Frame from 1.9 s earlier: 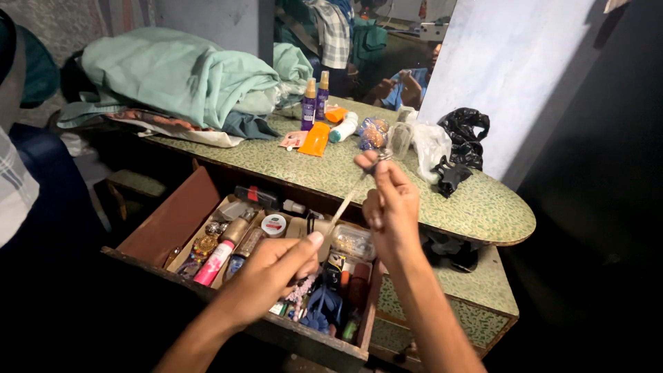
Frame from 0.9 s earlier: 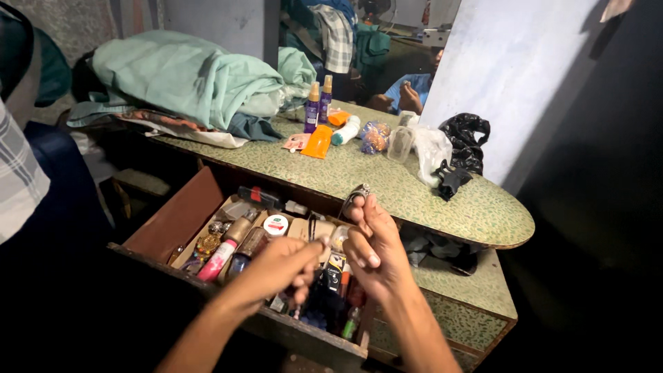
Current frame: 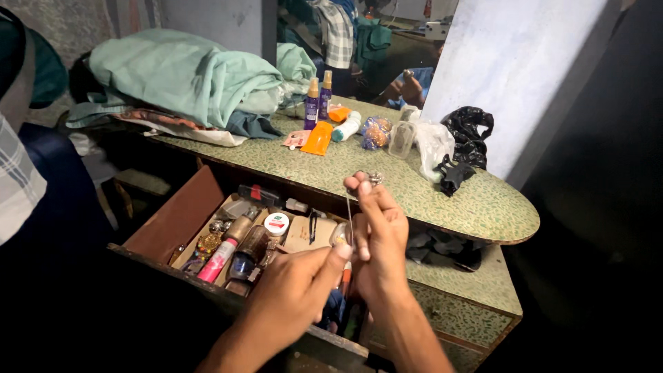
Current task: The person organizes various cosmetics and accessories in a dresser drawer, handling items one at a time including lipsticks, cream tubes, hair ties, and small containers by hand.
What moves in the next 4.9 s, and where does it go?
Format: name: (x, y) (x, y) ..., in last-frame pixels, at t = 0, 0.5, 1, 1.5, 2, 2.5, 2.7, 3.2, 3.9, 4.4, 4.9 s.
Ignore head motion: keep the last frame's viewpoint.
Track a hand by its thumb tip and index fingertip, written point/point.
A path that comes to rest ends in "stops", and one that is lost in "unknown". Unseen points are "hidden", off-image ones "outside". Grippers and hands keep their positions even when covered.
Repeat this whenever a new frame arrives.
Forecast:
silver metal chain: (359, 186) (335, 206) (315, 222) (322, 210) (301, 224) (300, 230) (298, 229) (302, 236) (242, 203) (194, 195) (182, 198)
left hand: (344, 255)/(336, 282) (337, 229)/(328, 251) (297, 207)/(284, 229) (297, 229)/(310, 208) (305, 234)/(312, 214) (303, 239)/(312, 224) (299, 236)/(309, 223) (299, 241)/(311, 230) (236, 207)/(239, 197) (205, 187)/(206, 180) (192, 189)/(194, 184)
right hand: (369, 187)/(357, 180) (316, 234)/(308, 222) (317, 229)/(305, 236) (326, 212)/(311, 216) (310, 234)/(306, 223) (307, 247)/(305, 233) (312, 247)/(300, 235) (310, 245)/(307, 236) (297, 244)/(298, 240) (293, 249)/(296, 247) (294, 248)/(299, 247)

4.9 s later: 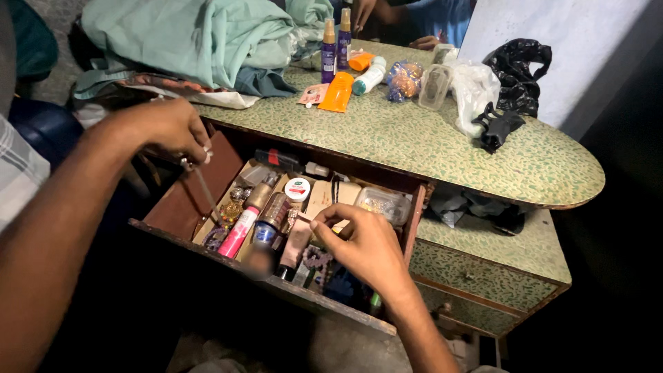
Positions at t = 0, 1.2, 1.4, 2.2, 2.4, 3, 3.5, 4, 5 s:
pink BB cream sachet: (314, 94) (314, 94) (314, 94) (314, 94) (314, 94) (305, 90) (321, 95) (325, 209) (227, 162)
left hand: (202, 160)/(204, 154) (282, 206)/(283, 205) (303, 233)/(309, 222) (284, 215)/(286, 203) (286, 217)/(289, 207) (286, 211)/(284, 207) (285, 207)/(284, 200) (284, 201)/(283, 185) (221, 182)/(229, 183)
right hand: (315, 227)/(321, 224) (319, 222)/(324, 218) (316, 224)/(331, 230) (317, 127)/(324, 121) (301, 102)/(313, 99) (302, 100)/(316, 99) (335, 93)/(341, 96) (365, 202)/(361, 197) (365, 200)/(367, 188)

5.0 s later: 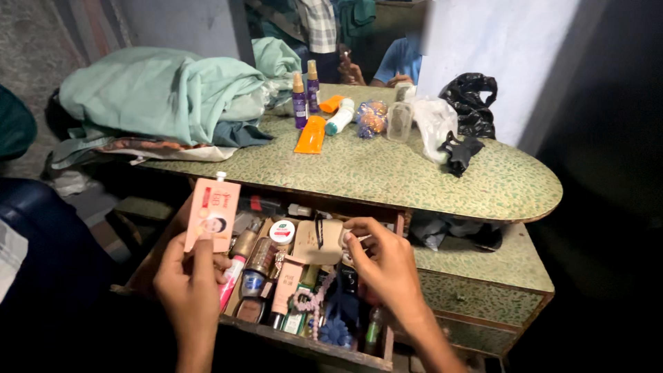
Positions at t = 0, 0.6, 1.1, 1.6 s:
pink BB cream sachet: (212, 216) (229, 222) stops
left hand: (207, 236)/(215, 236) (219, 242)/(223, 236) stops
right hand: (347, 236)/(348, 224) (283, 217)/(303, 216) (288, 201)/(291, 203) (539, 239)/(541, 232)

